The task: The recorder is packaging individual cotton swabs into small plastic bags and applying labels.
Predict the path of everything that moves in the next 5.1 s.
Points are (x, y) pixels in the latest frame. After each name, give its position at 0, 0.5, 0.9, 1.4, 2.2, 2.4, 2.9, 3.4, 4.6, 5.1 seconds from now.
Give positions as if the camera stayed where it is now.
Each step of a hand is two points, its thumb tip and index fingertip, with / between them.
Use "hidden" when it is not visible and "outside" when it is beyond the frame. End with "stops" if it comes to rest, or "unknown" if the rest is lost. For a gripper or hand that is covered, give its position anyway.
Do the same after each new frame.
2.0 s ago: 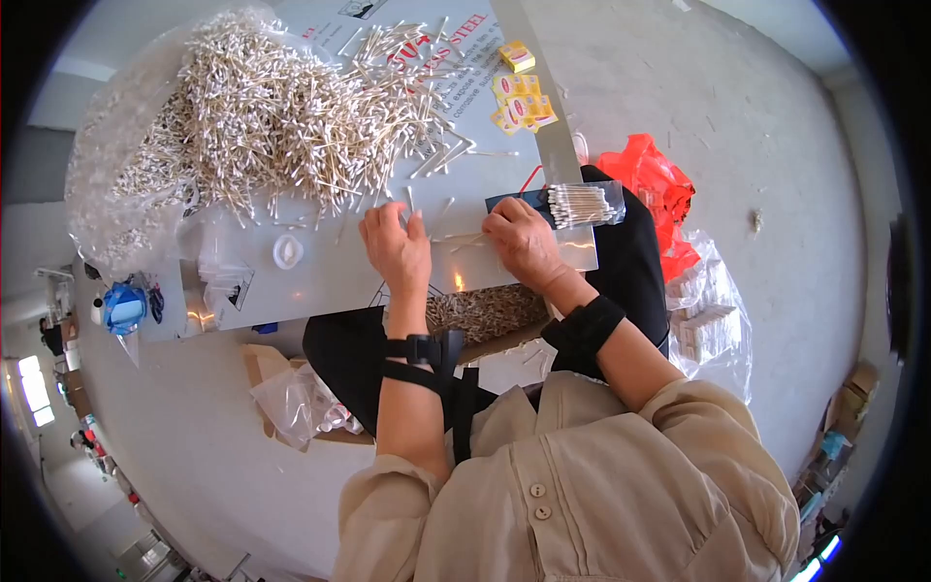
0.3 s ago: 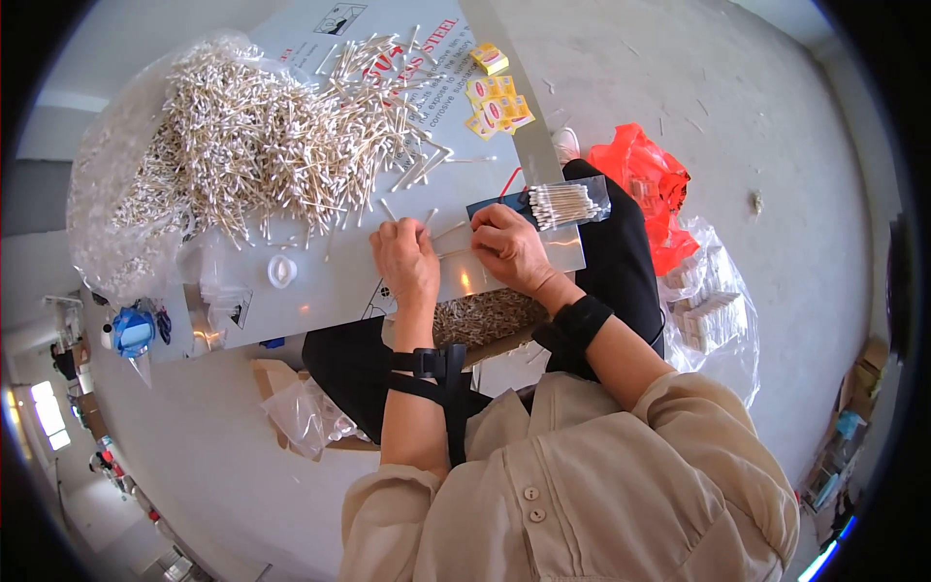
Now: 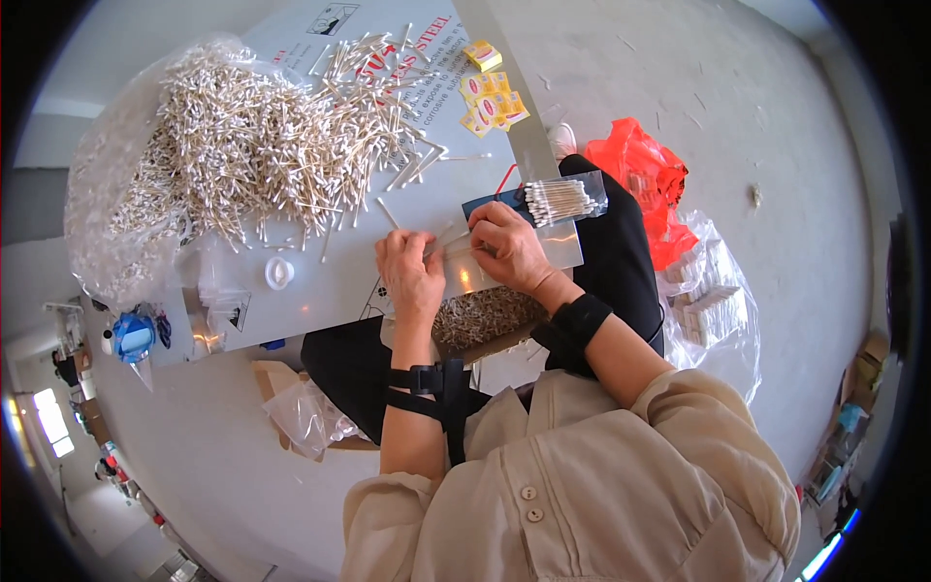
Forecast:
row of wooden cotton swabs: (457, 247) (457, 250) (457, 252) (453, 252) (454, 236) (454, 234) stops
left hand: (431, 248)/(428, 242) (428, 197)/(414, 188) (424, 202)/(415, 202) (440, 176)/(434, 169) (402, 225)/(395, 228) (407, 191)/(401, 189) (403, 154)/(390, 168) (423, 174)/(415, 167) (397, 179)/(390, 186) (436, 168)/(440, 160)
right hand: (480, 248)/(482, 245) (481, 250)/(480, 235) (480, 250)/(480, 235) (480, 246)/(481, 231) (486, 233)/(488, 216) (486, 235)/(487, 217) (485, 236)/(485, 220) (487, 238)/(487, 223) (480, 246)/(479, 226) (482, 246)/(480, 227)

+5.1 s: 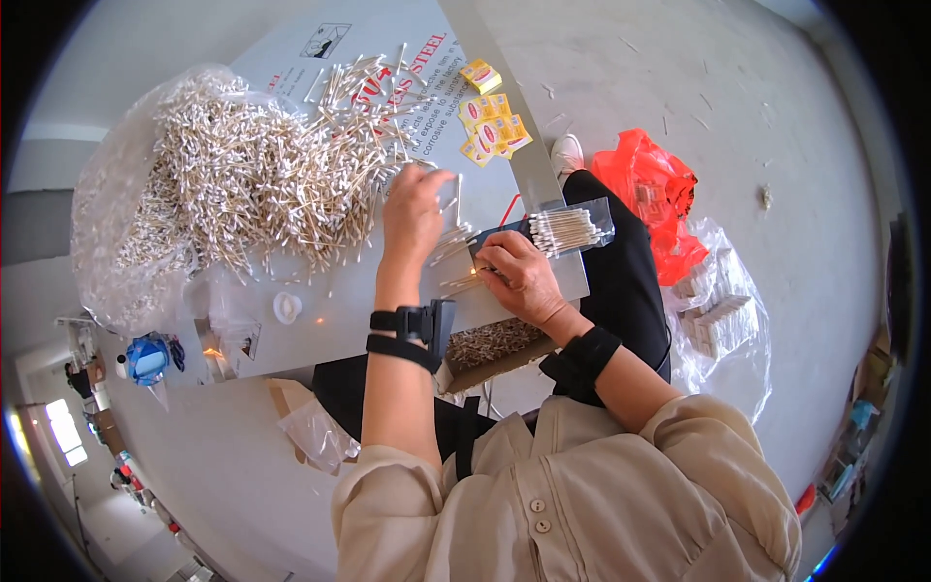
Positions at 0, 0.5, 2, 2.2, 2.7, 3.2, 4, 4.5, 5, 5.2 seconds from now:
row of wooden cotton swabs: (458, 259) (456, 258) (464, 249) (465, 243) (471, 249) (472, 242) (480, 251) (462, 250) (461, 254) (467, 245)
left hand: (437, 196)/(441, 188) (421, 225)/(418, 223) (448, 252)/(432, 223) (469, 266)/(434, 231) (498, 275)/(458, 232) (463, 241)/(436, 205) (474, 279)/(463, 239) (468, 289)/(465, 288) (423, 243)/(397, 220) (437, 240)/(414, 214)
right hand: (487, 277)/(484, 258) (487, 272)/(484, 258) (487, 251)/(490, 240) (464, 203)/(466, 194) (475, 215)/(470, 214) (496, 207)/(488, 191) (503, 228)/(494, 210) (506, 230)/(498, 215) (497, 223)/(488, 201) (496, 218)/(485, 195)

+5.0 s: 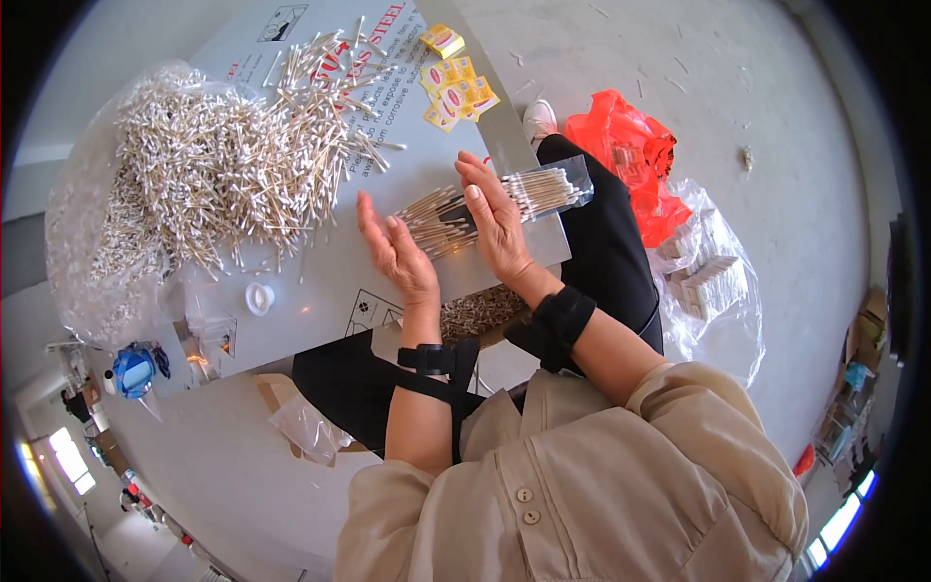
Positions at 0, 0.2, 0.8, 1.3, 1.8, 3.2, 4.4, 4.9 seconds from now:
row of wooden cotton swabs: (433, 224) (439, 215) (458, 219) (454, 219) (454, 216) (457, 213) (461, 218) (463, 219)
left hand: (392, 216)/(365, 195) (407, 212)/(383, 188) (430, 200)/(429, 185) (425, 209)/(405, 181) (440, 213)/(416, 191) (422, 194)/(425, 184) (413, 198)/(406, 169) (443, 234)/(442, 229)
right hand: (469, 189)/(458, 168) (468, 184)/(455, 162) (473, 164)/(460, 149) unknown

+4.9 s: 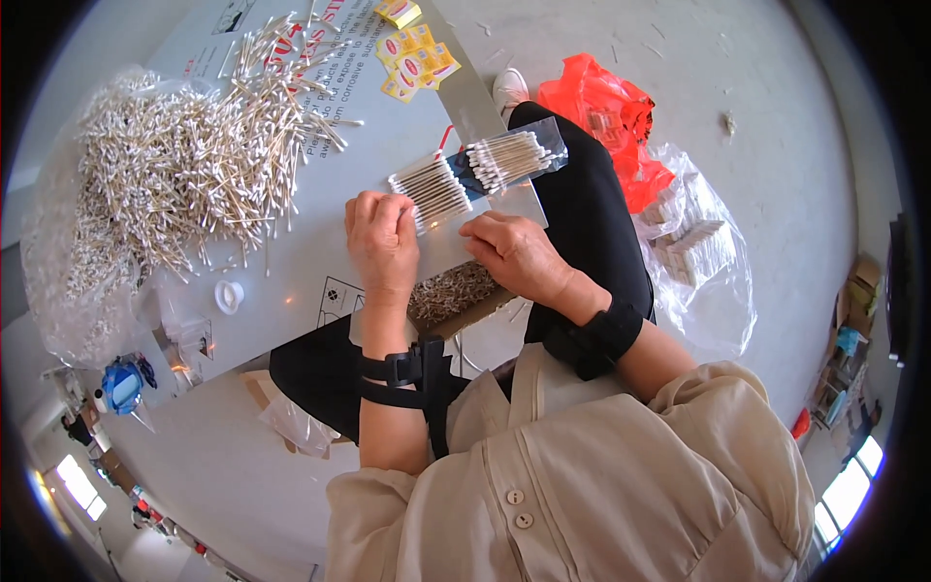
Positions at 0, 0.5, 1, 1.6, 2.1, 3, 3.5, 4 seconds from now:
single wooden cotton swab: hidden hidden (434, 226) (452, 251) (467, 246) (467, 242) (473, 302) hidden
left hand: (410, 211)/(408, 206) (421, 209)/(419, 206) (411, 225)/(408, 221) (420, 273)/(420, 275) (435, 274)/(440, 275) (443, 270)/(445, 266) (451, 307)/(445, 304) (292, 227)/(283, 222)
right hand: (474, 240)/(469, 228) (466, 246)/(452, 226) (468, 242)/(451, 224) (465, 246)/(452, 239) (470, 245)/(458, 253) (452, 262)/(448, 263) (497, 212)/(489, 207) (482, 221)/(477, 220)

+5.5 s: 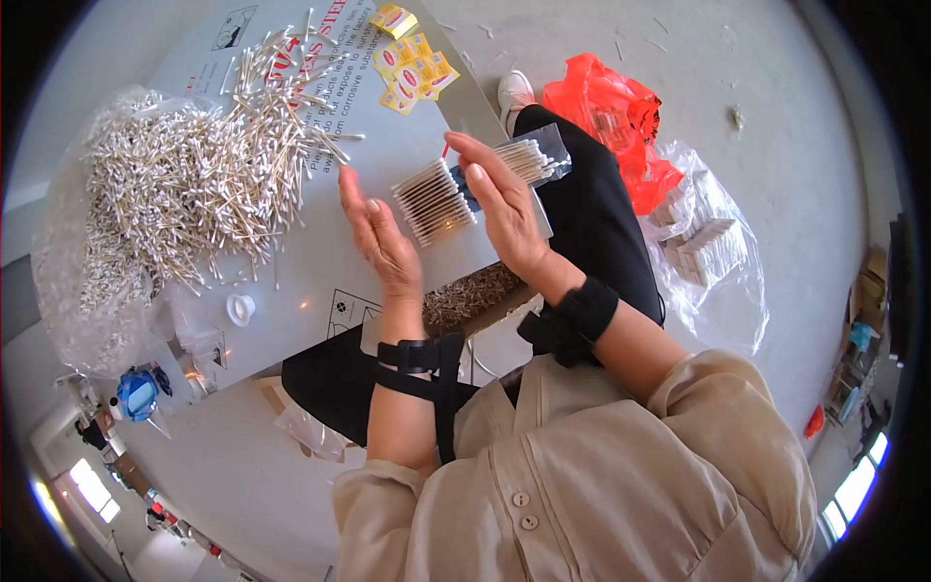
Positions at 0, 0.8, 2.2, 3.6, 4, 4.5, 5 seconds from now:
left hand: (382, 200)/(354, 168) (377, 197)/(373, 162) unknown
right hand: (469, 170)/(454, 148) (439, 168)/(427, 143) (486, 215)/(483, 212) (474, 211)/(471, 203) (474, 205)/(467, 194) (469, 195)/(462, 181) (446, 168)/(446, 165)

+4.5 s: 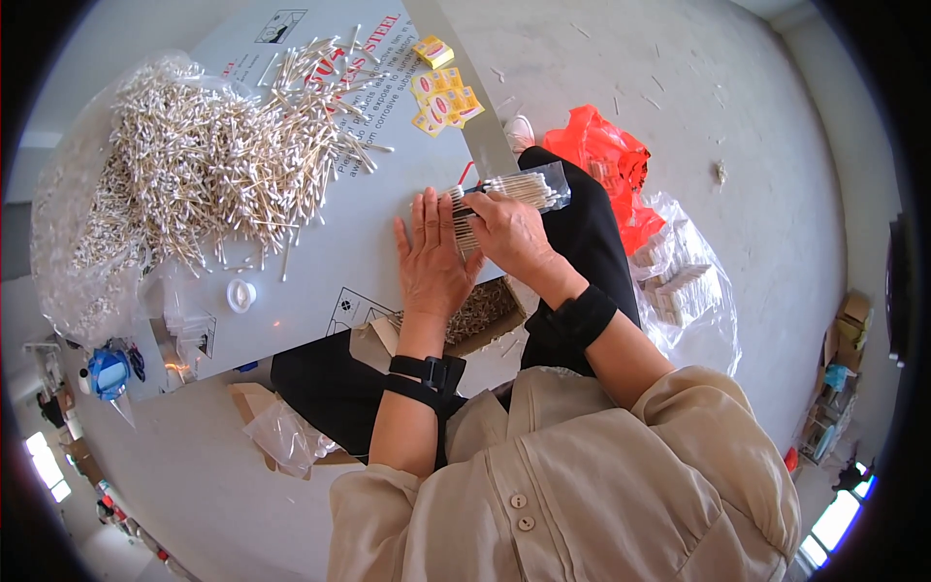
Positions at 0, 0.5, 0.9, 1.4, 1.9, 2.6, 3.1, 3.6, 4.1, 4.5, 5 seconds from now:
row of wooden cotton swabs: (454, 223) (456, 229) (456, 214) (467, 207) (488, 203) (514, 198) (508, 199) (519, 196) stops
small bunch of a few cotton swabs: hidden hidden (428, 177) (426, 173) (426, 173) (426, 173) (426, 173) (415, 228) (423, 254) stops
left hand: (478, 248)/(443, 195) (483, 248)/(444, 196) (474, 231)/(441, 188) (479, 225)/(450, 179) (498, 215)/(468, 171) (499, 190)/(475, 158) (374, 230)/(361, 215) (290, 273)/(279, 267) (356, 223)/(345, 221) (349, 233)/(342, 234) (381, 200)/(389, 182)
right hand: (476, 219)/(471, 205) (458, 192)/(458, 189) (449, 168)/(452, 164) unknown

